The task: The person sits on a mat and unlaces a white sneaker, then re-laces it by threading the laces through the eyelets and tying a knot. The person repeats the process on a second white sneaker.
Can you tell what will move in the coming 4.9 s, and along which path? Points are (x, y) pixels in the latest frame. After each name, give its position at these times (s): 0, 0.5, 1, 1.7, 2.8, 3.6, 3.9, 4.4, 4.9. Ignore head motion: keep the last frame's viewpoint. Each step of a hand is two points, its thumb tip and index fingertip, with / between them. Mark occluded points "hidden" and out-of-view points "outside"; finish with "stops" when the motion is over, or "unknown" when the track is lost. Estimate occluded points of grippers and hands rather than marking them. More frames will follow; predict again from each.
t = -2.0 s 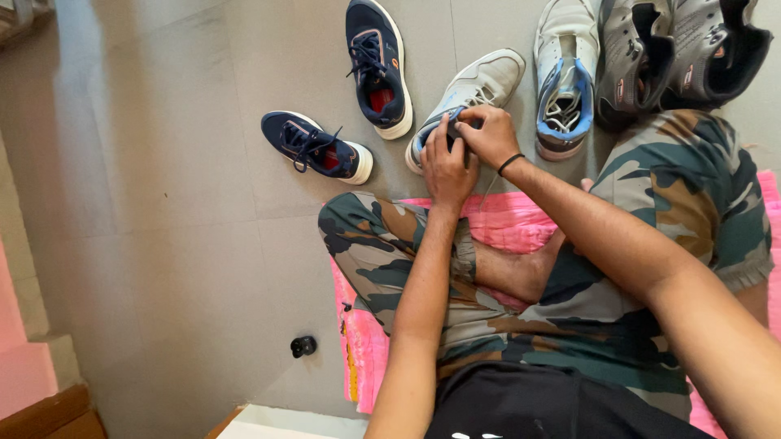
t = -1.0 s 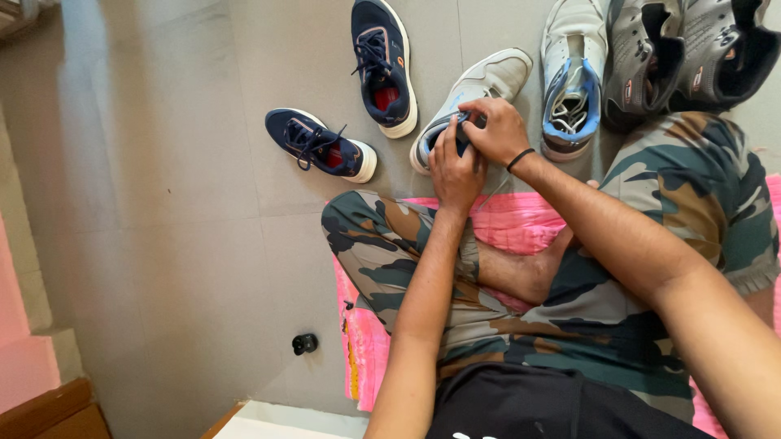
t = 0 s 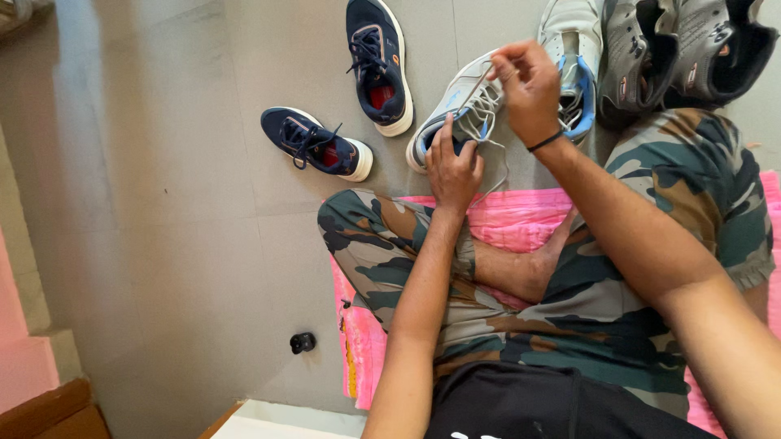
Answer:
white shoelace: (481, 102) (485, 96) (487, 99) (474, 109) stops
right hand: (496, 58)/(498, 57) (562, 46)/(564, 42) (556, 61)/(556, 54) (483, 116)/(485, 108) (472, 109)/(475, 103) (476, 109)/(475, 98) (474, 119)/(473, 113) (484, 120)/(481, 117) (489, 124)/(475, 120)

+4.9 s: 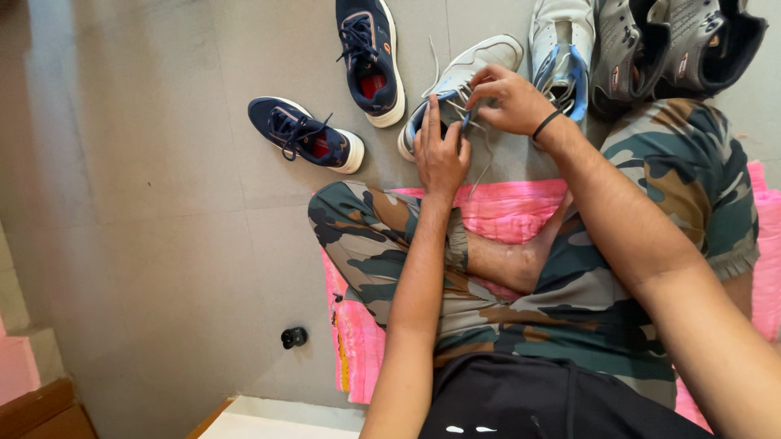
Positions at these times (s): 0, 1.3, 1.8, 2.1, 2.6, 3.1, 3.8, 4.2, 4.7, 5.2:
white shoelace: (466, 99) (458, 111) (460, 108) (479, 100) (478, 106) (475, 84) (473, 106) (473, 111) (471, 112) (467, 117)
left hand: (461, 136)/(459, 122) (456, 135)/(455, 120) (456, 138)/(457, 119) (455, 140)/(454, 128) (456, 137)/(452, 121) (461, 125)/(449, 107) (451, 141)/(460, 129) (454, 150)/(457, 136) (464, 145)/(465, 130) (462, 151)/(466, 140)
right hand: (484, 110)/(469, 106) (462, 116)/(461, 111) (463, 115)/(461, 110) (486, 92)/(480, 104) (493, 115)/(483, 116) (502, 71)/(496, 67) (480, 117)/(484, 104) (486, 104)/(481, 100) (477, 114)/(474, 108) (479, 130)/(474, 130)

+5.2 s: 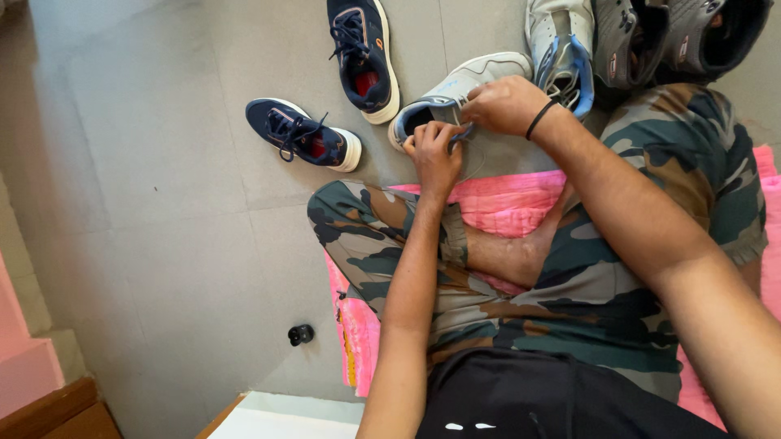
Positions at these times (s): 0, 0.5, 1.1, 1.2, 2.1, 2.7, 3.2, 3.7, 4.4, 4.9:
white shoelace: (463, 107) (463, 107) (465, 100) (469, 95) (476, 97) (466, 125) (459, 155) (461, 132) (470, 116) (457, 113)
left hand: (459, 142)/(462, 131) (460, 145)/(460, 134) (459, 142)/(457, 134) (458, 140)/(454, 134) (459, 137)/(454, 130) (458, 128)/(453, 124) (459, 128)/(452, 125) (456, 133)/(453, 117) (450, 128)/(433, 102) (452, 128)/(441, 106)
right hand: (475, 120)/(470, 120) (469, 126)/(466, 127) (468, 129)/(469, 128) (470, 131)/(473, 130) (472, 137)/(480, 131) (469, 202)/(481, 199) (456, 290)/(466, 282) (457, 150)/(458, 132) (481, 89)/(475, 94) (451, 112)/(455, 107)

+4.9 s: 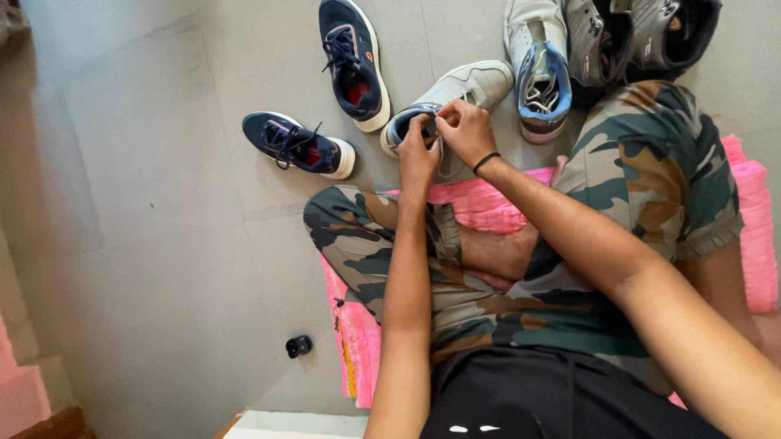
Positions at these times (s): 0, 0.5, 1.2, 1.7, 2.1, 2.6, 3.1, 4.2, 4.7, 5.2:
white sneaker with blue collar: (444, 99) (448, 98) (452, 100) (453, 99) (453, 100) (453, 101) (452, 108) (445, 117) (444, 119) (439, 116)
white shoelace: (443, 119) (444, 115) (454, 107) (457, 104) (457, 105) (454, 104) (451, 104) (422, 117) (443, 112) (441, 109)
left hand: (440, 133)/(428, 113) (428, 117)/(424, 104) (428, 120)/(430, 111) (430, 123)/(431, 113) (430, 122)/(431, 113) (428, 123)/(426, 110) (426, 113)/(422, 113) (315, 109)/(324, 108) (410, 124)/(393, 110) (406, 123)/(400, 130)
right hand: (438, 118)/(442, 114) (439, 126)/(441, 120) (438, 122)/(443, 122) (436, 124)/(443, 125) (437, 123)/(444, 126) (436, 122)/(439, 120) (434, 125)/(440, 121) (437, 129)/(441, 117) (457, 140)/(463, 133) (458, 110)/(458, 121)

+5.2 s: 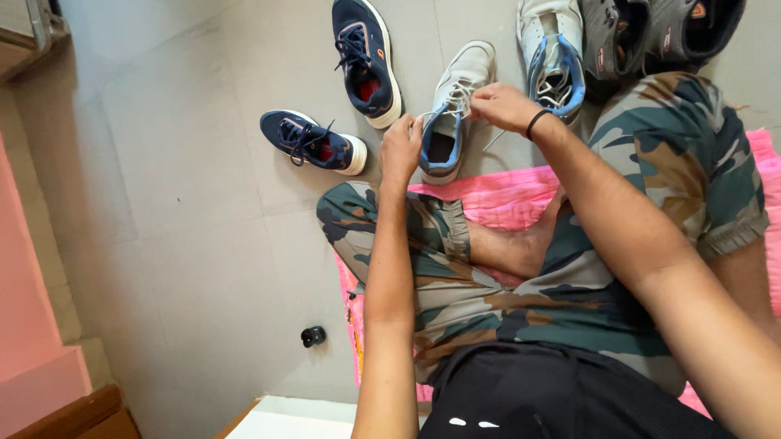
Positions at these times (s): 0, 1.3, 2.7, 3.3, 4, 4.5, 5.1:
white shoelace: (456, 104) (447, 98) (449, 104) (445, 104) (454, 106) (448, 101) (433, 109)
left hand: (420, 118)/(415, 126) (425, 92)/(436, 103) (431, 96)/(444, 106) (421, 98)/(439, 104) (382, 122)/(341, 116) (430, 114)/(438, 116) (405, 103)/(423, 105)
right hand: (474, 104)/(474, 116) (453, 100)/(439, 93) (456, 87)/(450, 65) (448, 96)/(441, 102) (450, 94)/(445, 101) (445, 102)/(441, 102) (440, 109)/(434, 112)

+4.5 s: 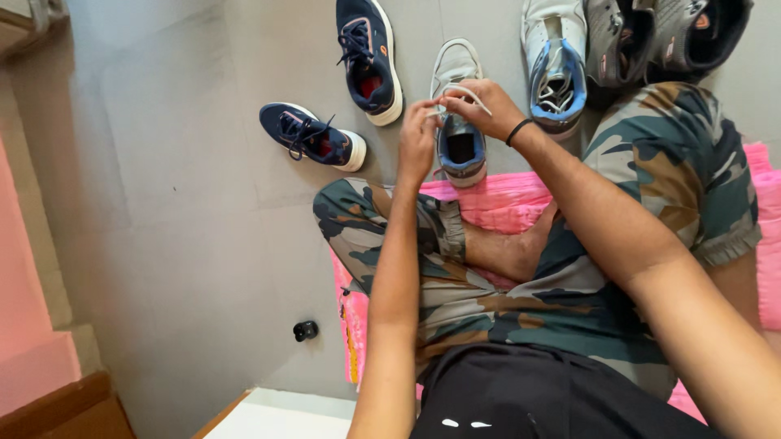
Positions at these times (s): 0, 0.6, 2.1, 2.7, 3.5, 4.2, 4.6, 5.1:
white shoelace: (449, 102) (434, 110) (439, 110) (445, 107) (446, 105) (453, 101) stops
left hand: (431, 115)/(438, 117) (406, 104)/(424, 105) (409, 111)/(425, 115) (418, 118)/(435, 112) (410, 119)/(423, 118) (404, 123)/(403, 127) (415, 109)/(426, 126) (432, 104)/(433, 118)
right hand: (446, 103)/(441, 103) (441, 110)/(434, 112) (446, 116)/(450, 109) (450, 108)/(463, 102) (448, 97)/(461, 107) (494, 45)/(501, 58) (460, 86)/(481, 94) (461, 90)/(465, 90)

